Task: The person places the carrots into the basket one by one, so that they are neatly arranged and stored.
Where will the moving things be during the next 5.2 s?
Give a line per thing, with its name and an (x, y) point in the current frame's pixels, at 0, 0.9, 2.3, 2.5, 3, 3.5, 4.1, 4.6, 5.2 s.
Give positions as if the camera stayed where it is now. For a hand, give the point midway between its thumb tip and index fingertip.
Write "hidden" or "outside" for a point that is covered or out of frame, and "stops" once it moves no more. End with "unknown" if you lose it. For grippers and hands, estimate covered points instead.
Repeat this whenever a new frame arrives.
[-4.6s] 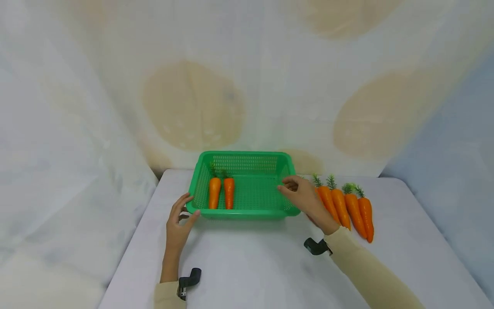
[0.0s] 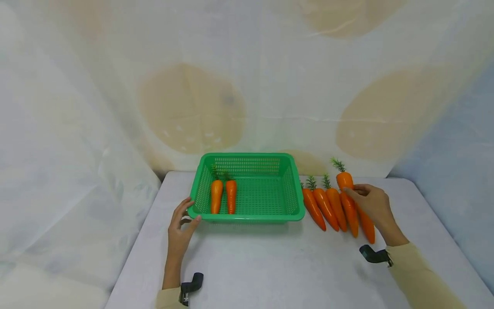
orange toy carrot: (348, 200) (316, 190) (282, 184) (278, 184) (272, 186) (261, 189) (251, 192) (246, 194) (240, 194)
right hand: (350, 188) (316, 182) (282, 179) (279, 179) (273, 180) (263, 185) (253, 190) (250, 193) (243, 194)

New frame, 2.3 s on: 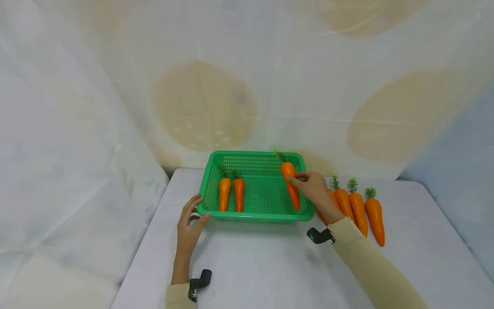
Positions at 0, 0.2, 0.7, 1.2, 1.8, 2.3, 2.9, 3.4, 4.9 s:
orange toy carrot: (291, 184) (287, 184) (281, 185) (270, 188) (259, 191) (254, 193) (248, 193) stops
right hand: (291, 178) (288, 178) (282, 180) (272, 184) (261, 189) (258, 191) (251, 193) (251, 193) (309, 182)

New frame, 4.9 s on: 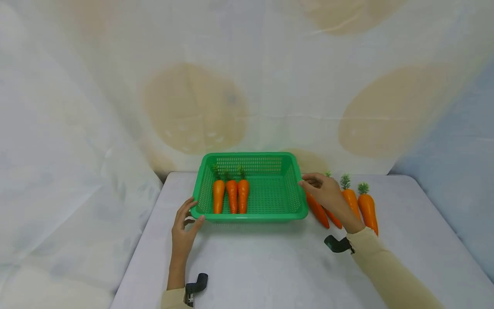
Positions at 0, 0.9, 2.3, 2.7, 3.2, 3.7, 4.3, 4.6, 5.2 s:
orange toy carrot: (369, 214) (369, 214) (370, 215) (371, 214) (374, 211) (371, 205) (361, 199) (355, 197) (343, 191)
right hand: (301, 180) (345, 189) (375, 209) (376, 211) (378, 207) (374, 200) (364, 193) (358, 190) (345, 185)

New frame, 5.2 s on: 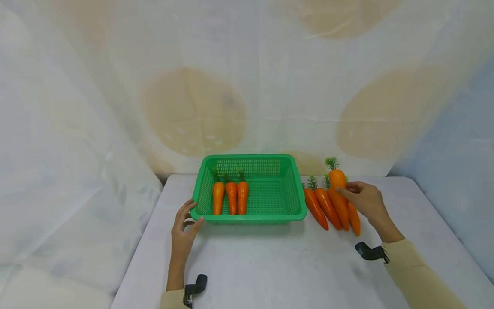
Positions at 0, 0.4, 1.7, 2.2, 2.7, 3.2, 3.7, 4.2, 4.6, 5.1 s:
orange toy carrot: (340, 192) (332, 190) (297, 186) (288, 185) (279, 185) (270, 187) (261, 189) (257, 192) (253, 195) (252, 195)
right hand: (343, 187) (333, 184) (298, 181) (289, 180) (281, 181) (272, 182) (264, 185) (260, 191) (256, 195) (255, 196)

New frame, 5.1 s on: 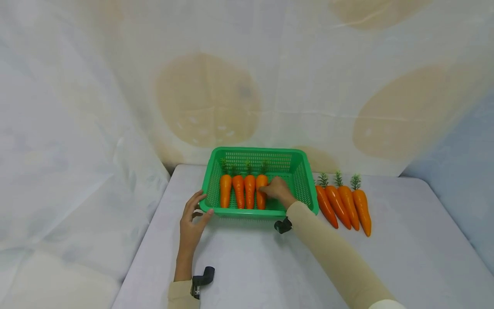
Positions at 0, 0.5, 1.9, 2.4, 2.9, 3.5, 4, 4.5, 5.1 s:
orange toy carrot: (362, 209) (362, 209) (362, 209) (362, 209) (362, 209) (362, 209) (362, 209) (372, 210) (372, 211)
right hand: (264, 192) (268, 190) (309, 177) (330, 181) (350, 188) (364, 197) (368, 203) (366, 206) (366, 208)

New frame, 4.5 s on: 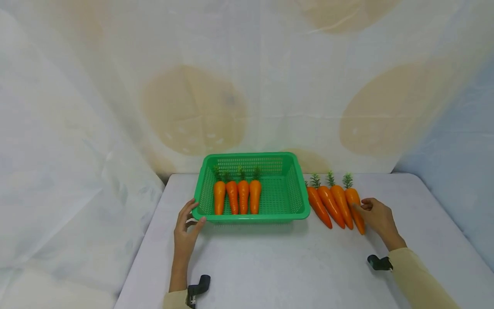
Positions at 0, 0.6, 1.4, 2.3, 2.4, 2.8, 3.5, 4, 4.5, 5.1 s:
orange toy carrot: (355, 209) (355, 209) (355, 202) (340, 196) (338, 195) (329, 191) (311, 186) (299, 184) (285, 184) (274, 185)
right hand: (359, 205) (359, 206) (360, 199) (344, 189) (341, 187) (332, 184) (313, 178) (301, 178) (288, 178) (277, 180)

